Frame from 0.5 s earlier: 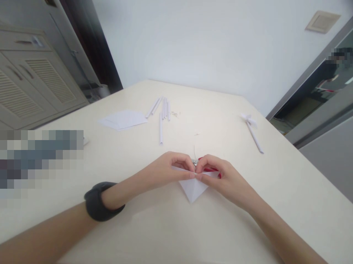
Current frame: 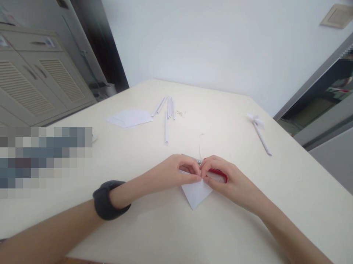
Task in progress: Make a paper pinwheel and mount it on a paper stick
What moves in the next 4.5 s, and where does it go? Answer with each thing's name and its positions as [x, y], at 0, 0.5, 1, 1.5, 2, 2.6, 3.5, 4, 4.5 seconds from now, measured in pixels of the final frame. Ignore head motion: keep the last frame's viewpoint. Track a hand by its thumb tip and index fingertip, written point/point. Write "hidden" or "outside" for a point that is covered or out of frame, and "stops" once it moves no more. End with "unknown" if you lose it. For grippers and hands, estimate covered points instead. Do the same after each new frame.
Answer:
white square paper sheet: [196, 191] [197, 193] [199, 194] [194, 190] [194, 191] [194, 185] [195, 177] [195, 177] [193, 168]
left hand: [200, 179]/[200, 183] [202, 178]/[203, 182] [202, 178]/[203, 182] [203, 180]/[200, 181] [200, 179]/[198, 182] [200, 172]/[201, 174] [198, 166]/[198, 171] [199, 170]/[201, 174] [195, 158]/[192, 162]
right hand: [207, 178]/[203, 181] [205, 178]/[205, 180] [207, 178]/[208, 182] [205, 181]/[204, 183] [207, 179]/[207, 181] [208, 172]/[209, 177] [210, 170]/[209, 172] [208, 172]/[207, 174] [223, 156]/[224, 160]

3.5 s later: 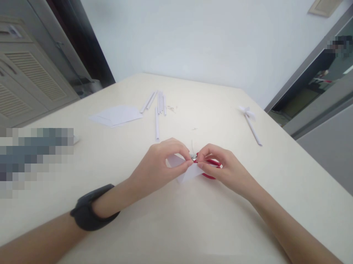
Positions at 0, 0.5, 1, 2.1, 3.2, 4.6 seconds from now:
white square paper sheet: [187, 172] [188, 172] [185, 163] [191, 175] [193, 176] [196, 169]
left hand: [190, 161]/[190, 165] [191, 164]/[193, 168] [186, 152]/[184, 157] [192, 164]/[194, 168] [192, 166]/[195, 168] [184, 143]/[187, 146]
right hand: [202, 164]/[201, 166] [201, 165]/[200, 167] [216, 149]/[216, 152] [200, 165]/[200, 169] [201, 166]/[200, 170] [207, 160]/[209, 167]

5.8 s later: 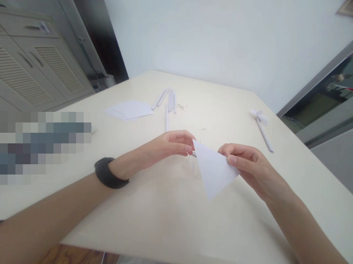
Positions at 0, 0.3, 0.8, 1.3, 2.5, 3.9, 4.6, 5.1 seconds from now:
white square paper sheet: [214, 169] [209, 168] [205, 173] [202, 171] [203, 169] [201, 165] [202, 165] [201, 162]
left hand: [194, 151]/[200, 146] [201, 172]/[214, 152] [197, 168]/[213, 159] [202, 157]/[206, 160] [201, 165]/[207, 153] [201, 161]/[206, 149] [201, 165]/[207, 152] [199, 161]/[205, 148]
right hand: [225, 157]/[231, 167] [213, 159]/[208, 170] [212, 157]/[212, 168] [209, 161]/[209, 168] [210, 158]/[206, 158] [203, 165]/[199, 162] [204, 166]/[200, 165] [214, 153]/[218, 163]

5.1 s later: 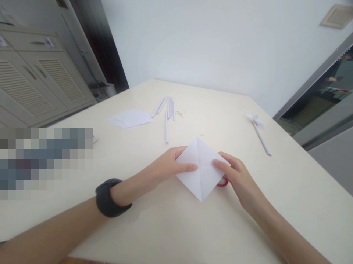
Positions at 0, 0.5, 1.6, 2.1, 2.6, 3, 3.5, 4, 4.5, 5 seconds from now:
left hand: [199, 167]/[204, 154] [200, 165]/[201, 154] [197, 163]/[197, 157] [200, 167]/[198, 162] [201, 168]/[201, 161] [200, 163]/[200, 154] [195, 152]/[199, 144] [202, 162]/[202, 153] [201, 167]/[204, 158] [203, 172]/[206, 163]
right hand: [213, 159]/[217, 169] [209, 166]/[209, 167] unknown

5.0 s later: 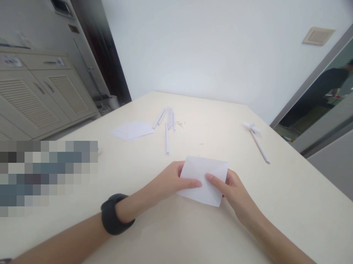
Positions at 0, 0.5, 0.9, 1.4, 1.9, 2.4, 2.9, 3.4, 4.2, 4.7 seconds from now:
white square paper sheet: [203, 180] [208, 175] [214, 168] [213, 168] [210, 172] [208, 172] [201, 163] [198, 172] [201, 177] [200, 167]
left hand: [204, 181]/[206, 172] [205, 180]/[206, 167] [202, 170]/[204, 172] [198, 170]/[202, 174] [197, 162]/[203, 168] [200, 175]/[205, 166] [192, 155]/[194, 152] [184, 146]/[201, 156] [195, 160]/[200, 160] [201, 170]/[205, 164]
right hand: [206, 172]/[202, 172] [206, 173]/[203, 167] [215, 166]/[211, 163] [216, 167]/[211, 163] [211, 171]/[207, 165] [211, 172]/[208, 165] [218, 166]/[212, 164] [218, 169]/[209, 165] [216, 168]/[215, 168] [219, 165]/[219, 163]

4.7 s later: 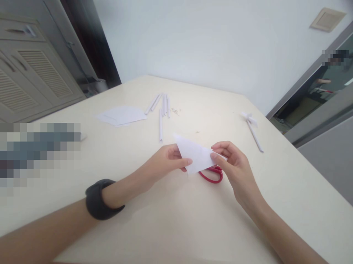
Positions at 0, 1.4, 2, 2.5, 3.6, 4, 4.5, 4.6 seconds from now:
white square paper sheet: [194, 155] [204, 157] [204, 157] [204, 157] [204, 158] [202, 159] stops
left hand: [195, 159]/[199, 153] [187, 143]/[195, 148] [188, 145]/[197, 147] [188, 146]/[197, 147] [188, 144]/[197, 148] [189, 149]/[195, 147] stops
right hand: [213, 154]/[213, 151] [211, 155]/[211, 161] [211, 154]/[212, 162] [211, 154]/[211, 161] [211, 154]/[208, 159] stops

